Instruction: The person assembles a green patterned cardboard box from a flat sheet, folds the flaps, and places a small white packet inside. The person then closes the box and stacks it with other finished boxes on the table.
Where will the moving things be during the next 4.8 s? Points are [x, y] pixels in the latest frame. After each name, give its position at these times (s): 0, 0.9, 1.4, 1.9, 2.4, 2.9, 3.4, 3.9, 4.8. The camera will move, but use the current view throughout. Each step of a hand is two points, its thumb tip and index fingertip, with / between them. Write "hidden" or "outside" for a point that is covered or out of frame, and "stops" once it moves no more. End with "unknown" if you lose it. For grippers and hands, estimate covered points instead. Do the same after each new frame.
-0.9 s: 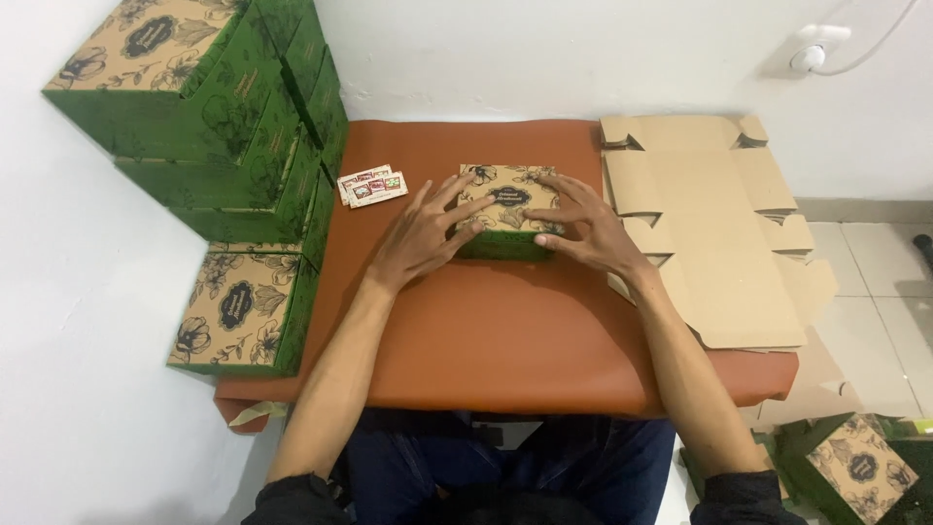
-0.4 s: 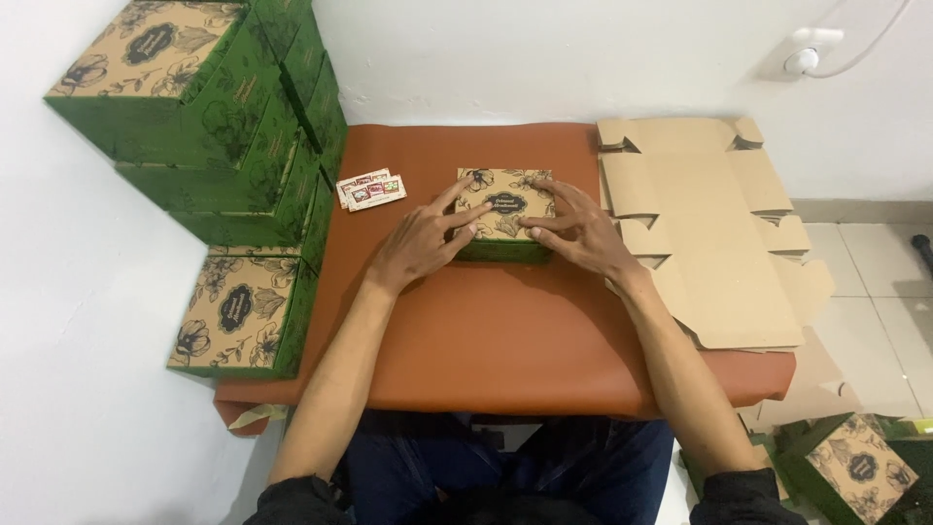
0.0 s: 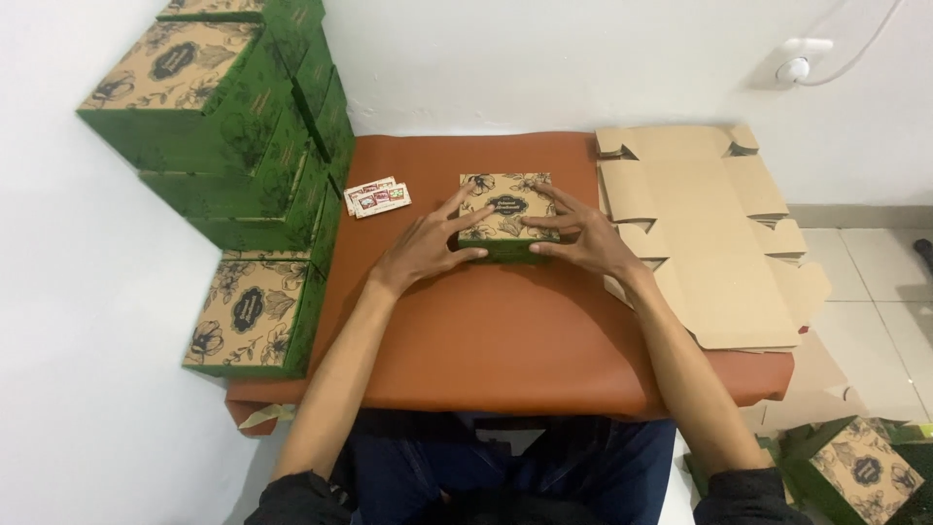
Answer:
green box with floral tan lid: [506, 216] [269, 317] [224, 292] [218, 286] stops
flat die-cut cardboard sheet: [700, 235] [700, 235] [700, 235] [700, 235] [695, 240] [699, 238] [715, 225] [757, 166] [515, 154]
left hand: [486, 254]/[496, 209] [310, 362]/[287, 351] [274, 326]/[237, 314] [503, 264]/[504, 240] [636, 249]/[616, 235] [631, 221]/[606, 210] [629, 195]/[597, 200] [645, 171]/[622, 147] [437, 140]/[427, 129]
right hand: [532, 250]/[523, 220] [342, 300]/[321, 288] [301, 295]/[293, 285] [552, 212]/[554, 195] [757, 221]/[780, 223] [763, 200]/[792, 198] [805, 173]/[812, 173] [927, 91]/[919, 112] [590, 146]/[598, 129]

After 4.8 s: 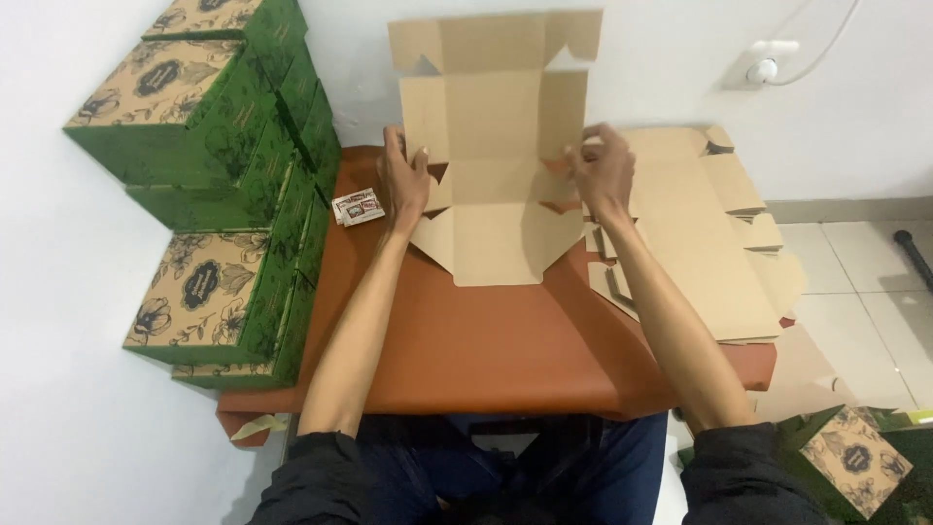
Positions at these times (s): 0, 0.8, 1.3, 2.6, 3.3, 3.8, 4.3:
flat die-cut cardboard sheet: [496, 160] [491, 191] stops
left hand: [421, 150]/[411, 140] [448, 216]/[433, 203] [446, 213]/[433, 200] [430, 201]/[416, 198] [476, 246]/[480, 241] [483, 262]/[484, 247] [464, 241]/[454, 235]
right hand: [568, 150]/[575, 134] [550, 225]/[542, 214] [549, 248]/[552, 226] [531, 258]/[523, 250] [530, 261]/[523, 251] [529, 262]/[525, 252] [532, 237]/[542, 223]

